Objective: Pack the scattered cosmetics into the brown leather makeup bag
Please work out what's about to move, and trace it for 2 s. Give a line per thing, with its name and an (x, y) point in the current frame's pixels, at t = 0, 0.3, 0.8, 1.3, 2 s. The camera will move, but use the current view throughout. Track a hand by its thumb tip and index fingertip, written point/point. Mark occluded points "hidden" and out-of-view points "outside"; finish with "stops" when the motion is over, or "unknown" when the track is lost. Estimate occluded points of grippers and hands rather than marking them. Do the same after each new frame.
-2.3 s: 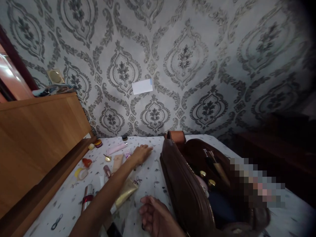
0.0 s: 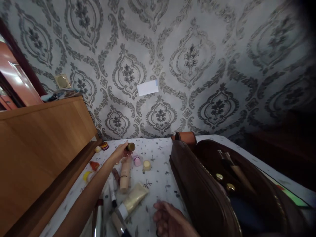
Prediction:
small jar with black lid: (130, 147) (134, 159) (137, 176) (136, 174) (151, 195)
left hand: (128, 140)/(132, 149) (137, 157)/(136, 157) (140, 179)/(141, 170) (138, 178)/(138, 170) (147, 200)/(151, 184)

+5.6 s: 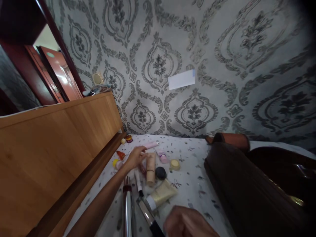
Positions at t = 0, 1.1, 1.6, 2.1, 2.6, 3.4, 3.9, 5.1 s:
red jar with gold lid: (129, 138) (142, 147) (188, 220) (192, 213) (192, 222) (191, 218) (198, 211) outside
left hand: (145, 154)/(146, 150) (142, 141)/(142, 143) (187, 215)/(185, 203) outside outside outside unknown

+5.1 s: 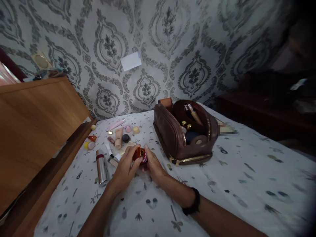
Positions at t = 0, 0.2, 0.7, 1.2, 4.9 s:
red jar with gold lid: (140, 156) (142, 159) (145, 153) (172, 98) hidden
left hand: (140, 157)/(142, 146) (140, 162)/(145, 149) (145, 156)/(147, 146) (170, 100)/(167, 92) (180, 119)/(179, 116)
right hand: (144, 144)/(137, 156) (144, 146)/(138, 153) (151, 144)/(143, 149) (151, 145)/(144, 154) (150, 148)/(145, 153)

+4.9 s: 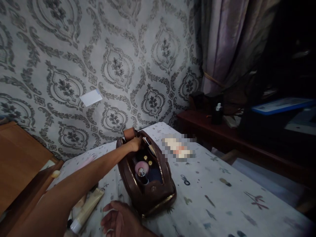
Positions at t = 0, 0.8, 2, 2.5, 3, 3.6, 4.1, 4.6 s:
right hand: (110, 200)/(104, 210) (111, 201)/(104, 211) (110, 202)/(103, 211) (110, 202)/(103, 211) (110, 202)/(105, 211) (108, 202)/(104, 210) (104, 205)/(102, 209) (103, 206)/(101, 209)

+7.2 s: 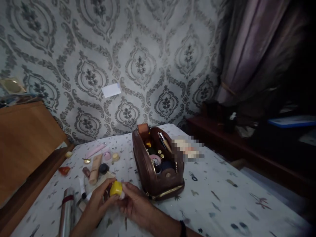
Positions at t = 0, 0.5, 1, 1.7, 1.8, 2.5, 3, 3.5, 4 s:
small jar with bright yellow lid: (117, 190) (119, 165) (152, 134) hidden hidden hidden (158, 144) stops
left hand: (116, 194)/(116, 181) (116, 168)/(117, 155) (150, 137)/(153, 131) (153, 142)/(153, 140) (154, 145)/(154, 142) (156, 146)/(156, 144) (154, 146)/(154, 143) (143, 132)/(146, 134) (150, 139)/(151, 138)
right hand: (123, 183)/(119, 185) (128, 177)/(118, 188) (126, 177)/(117, 190) (126, 176)/(117, 190) (126, 175)/(117, 190) (126, 178)/(118, 189) (126, 177)/(119, 189) (125, 178)/(120, 189) (124, 180)/(119, 190)

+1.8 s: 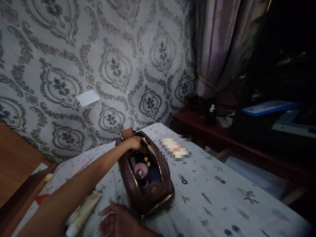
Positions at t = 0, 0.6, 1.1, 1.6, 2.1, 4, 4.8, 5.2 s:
left hand: (140, 151)/(140, 147) (143, 152)/(142, 149) (140, 153)/(139, 149) (124, 141)/(128, 142) (132, 148)/(134, 145) (145, 157)/(145, 152) (142, 154)/(141, 150) unknown
right hand: (110, 194)/(101, 215) (110, 198)/(101, 215) (110, 198)/(101, 215) (107, 200)/(101, 215) (107, 202)/(101, 217) (110, 199)/(101, 218) (108, 201)/(101, 217) (108, 202)/(101, 217)

